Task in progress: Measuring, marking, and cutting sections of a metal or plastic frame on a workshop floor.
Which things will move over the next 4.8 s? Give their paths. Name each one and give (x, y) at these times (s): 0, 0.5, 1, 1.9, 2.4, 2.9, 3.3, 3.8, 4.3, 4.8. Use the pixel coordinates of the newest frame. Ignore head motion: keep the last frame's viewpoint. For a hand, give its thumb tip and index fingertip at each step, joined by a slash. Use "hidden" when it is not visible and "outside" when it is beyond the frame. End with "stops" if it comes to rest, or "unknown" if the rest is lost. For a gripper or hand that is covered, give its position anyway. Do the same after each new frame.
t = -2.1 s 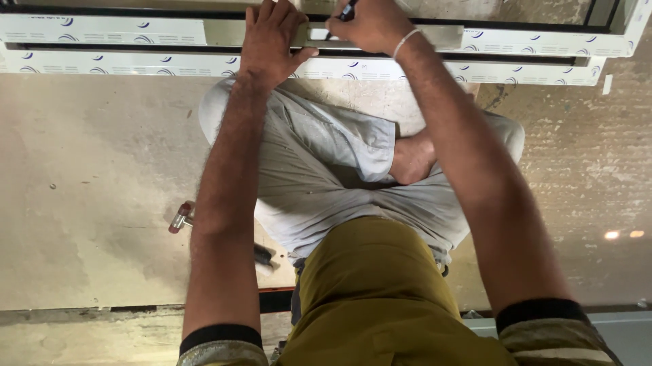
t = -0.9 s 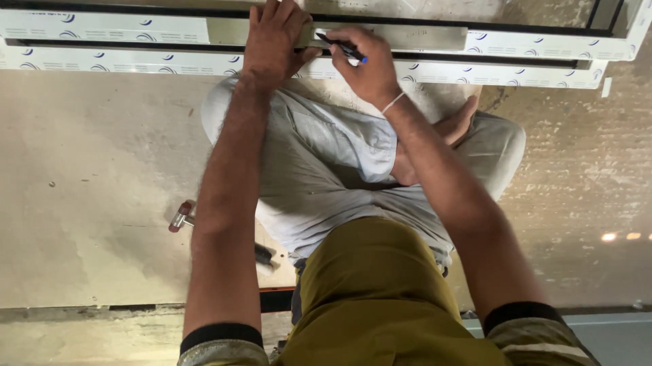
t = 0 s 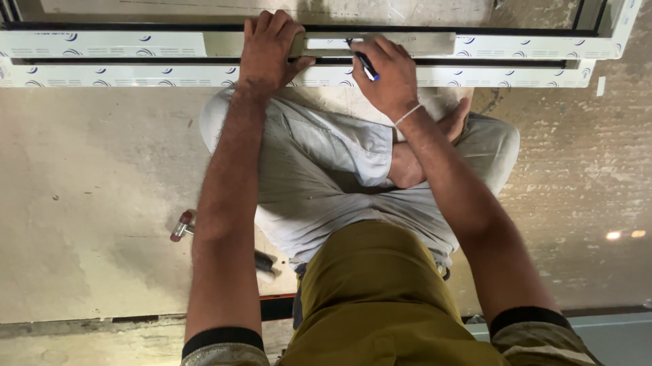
slotted metal template strip: (330, 44) (329, 45) (328, 44) (336, 68) (328, 67) (323, 75) stops
black pen with blue end: (364, 61) (369, 61) (348, 41) (400, 66) (396, 61) (382, 69) (362, 72) (363, 69) (355, 69) (350, 66)
white window frame: (331, 44) (331, 44) (331, 44) (331, 44) (327, 33) (328, 21) stops
left hand: (312, 65)/(300, 30) (312, 65)/(300, 30) (316, 66)/(299, 30) (303, 78)/(300, 46) (302, 83)/(299, 53) (295, 92)/(293, 64) (295, 93)/(292, 65) (297, 92)/(295, 66) (302, 93)/(303, 63) (302, 93)/(303, 68)
right hand: (355, 61)/(355, 47) (364, 53)/(366, 45) (348, 46)/(360, 37) (391, 78)/(390, 61) (384, 82)/(385, 63) (366, 94)/(371, 71) (351, 92)/(351, 75) (353, 92)/(353, 73) (348, 93)/(348, 71) (344, 94)/(344, 74)

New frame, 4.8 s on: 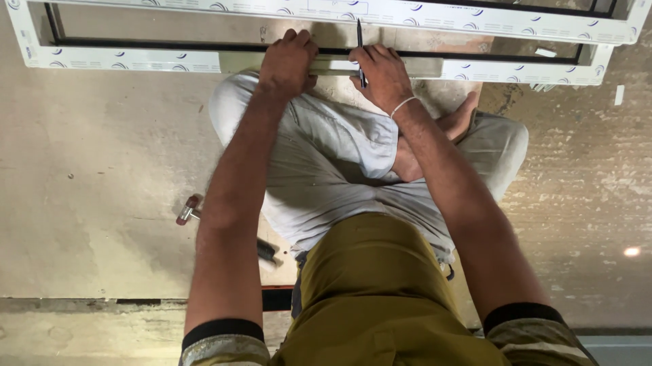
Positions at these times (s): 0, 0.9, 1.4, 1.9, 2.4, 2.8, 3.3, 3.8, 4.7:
black pen with blue end: (361, 53) (361, 54) (360, 54) (354, 76) (333, 69) (330, 64) (346, 46) (359, 38) (330, 75)
right hand: (353, 81)/(354, 61) (352, 79)/(354, 61) (352, 81)/(353, 60) (348, 70)/(353, 56) (327, 71)/(326, 60) (323, 61)/(323, 58) (341, 46)/(347, 52) (355, 54)/(364, 47) (326, 80)/(328, 69)

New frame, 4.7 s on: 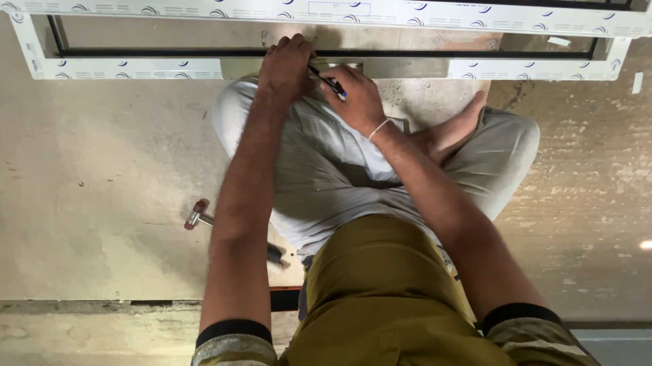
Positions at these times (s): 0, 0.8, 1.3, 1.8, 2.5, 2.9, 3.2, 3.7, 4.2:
slotted metal template strip: (328, 67) (335, 67) (334, 68) (331, 69) (329, 70) (333, 72) (330, 68) (289, 71) (134, 248)
black pen with blue end: (328, 81) (352, 71) (362, 67) (349, 57) (329, 43) (320, 62) (404, 87) (417, 130) (401, 126)
left hand: (309, 80)/(310, 56) (310, 81)/(311, 54) (310, 80)/(312, 55) (309, 78)/(312, 58) (306, 78)/(311, 56) (310, 79)/(312, 54) (317, 86)/(314, 55) (285, 91)/(283, 61) (154, 238)/(140, 253)
right hand: (324, 86)/(325, 75) (355, 89)/(354, 82) (361, 84)/(364, 78) (341, 72)/(355, 69) (322, 50)/(339, 67) (313, 54)/(323, 66) (405, 77)/(395, 82) (423, 124)/(414, 125) (406, 122)/(398, 120)

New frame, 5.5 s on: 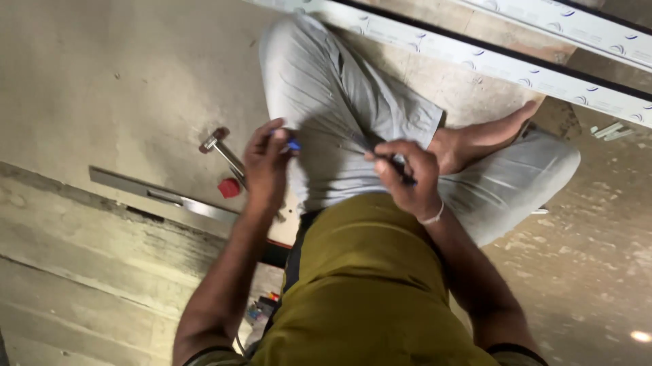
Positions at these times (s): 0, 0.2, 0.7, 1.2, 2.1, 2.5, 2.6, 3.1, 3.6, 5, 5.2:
black pen with blue end: (393, 166) (401, 166) (400, 154) (277, 149) hidden hidden hidden hidden hidden hidden hidden
blue pen cap: (291, 147) (334, 131) (364, 132) (267, 133) hidden hidden hidden hidden hidden hidden hidden
white window frame: (540, 12) (540, 12) (540, 12) (540, 12) (540, 12) (540, 12) (540, 12) (540, 12) (540, 12) (360, 26) (315, 43)
orange and black oscillating multi-tool: (443, 285) (443, 285) (443, 285) (443, 285) (443, 285) (415, 288) (410, 303) (460, 348) (547, 263) (531, 331) outside
left hand: (278, 135)/(279, 125) (322, 115)/(330, 108) (357, 120)/(360, 111) (252, 123)/(256, 113) (307, 98)/(290, 79) (386, 154)/(384, 140) (393, 181)/(395, 170) (399, 193)/(404, 185) (490, 318)/(494, 267) (407, 80)/(417, 37) (378, 121)/(393, 74)
right hand: (384, 155)/(384, 144) (387, 170)/(390, 157) (376, 159)/(380, 147) (311, 176)/(296, 128) (510, 187)/(513, 183) (388, 302)/(386, 292) (368, 302)/(371, 287) (435, 358)/(443, 330) (526, 257)/(542, 228) (519, 314)/(534, 309) (596, 363)/outside

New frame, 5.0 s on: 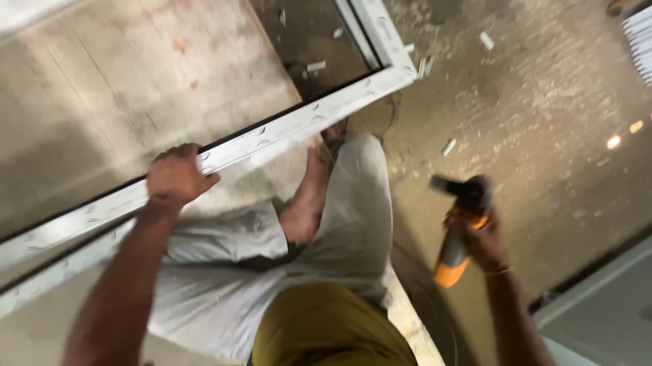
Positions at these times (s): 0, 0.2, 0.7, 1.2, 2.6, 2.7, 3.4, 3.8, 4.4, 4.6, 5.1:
white window frame: (132, 200) (93, 252) (88, 299) (129, 273) (140, 271) stops
orange and black oscillating multi-tool: (464, 229) (549, 202) (425, 121) (147, 282) (155, 277) stops
left hand: (217, 179)/(194, 154) (217, 223)/(189, 195) (243, 272)/(242, 259) (261, 259)/(244, 222) (263, 237)/(236, 217) (261, 238)/(232, 217) stops
right hand: (455, 222)/(461, 207) (538, 194)/(556, 180) (457, 135)/(452, 97) (206, 239)/(202, 201) (207, 250)/(177, 215) stops

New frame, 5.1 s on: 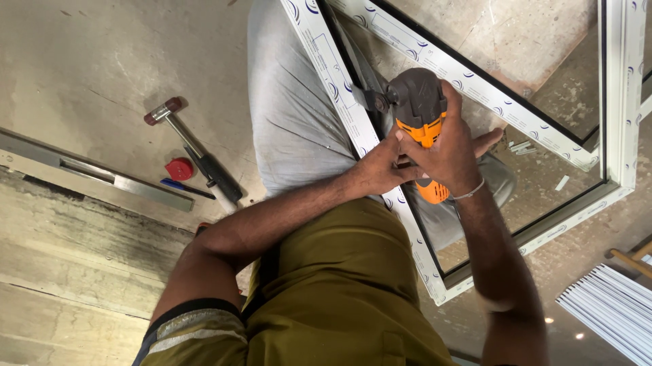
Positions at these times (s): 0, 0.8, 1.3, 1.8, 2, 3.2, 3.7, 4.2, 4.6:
orange and black oscillating multi-tool: (424, 132) (422, 130) (420, 127) (418, 124) (417, 123) (417, 116) (417, 113) (416, 110) (415, 107)
left hand: (425, 173)/(420, 126) (425, 174)/(423, 130) (425, 170)/(419, 129) (423, 167)/(417, 125) (423, 165)/(415, 116) (425, 164)/(412, 119) (427, 165)/(416, 120) (428, 164)/(417, 112) (427, 163)/(416, 112)
right hand: (401, 133)/(437, 80) (400, 132)/(437, 77) (397, 128)/(434, 73) (397, 126)/(434, 72) (397, 125)/(434, 70) (395, 120)/(433, 62) (395, 116)/(431, 58) (394, 114)/(432, 55) (393, 112)/(430, 51)

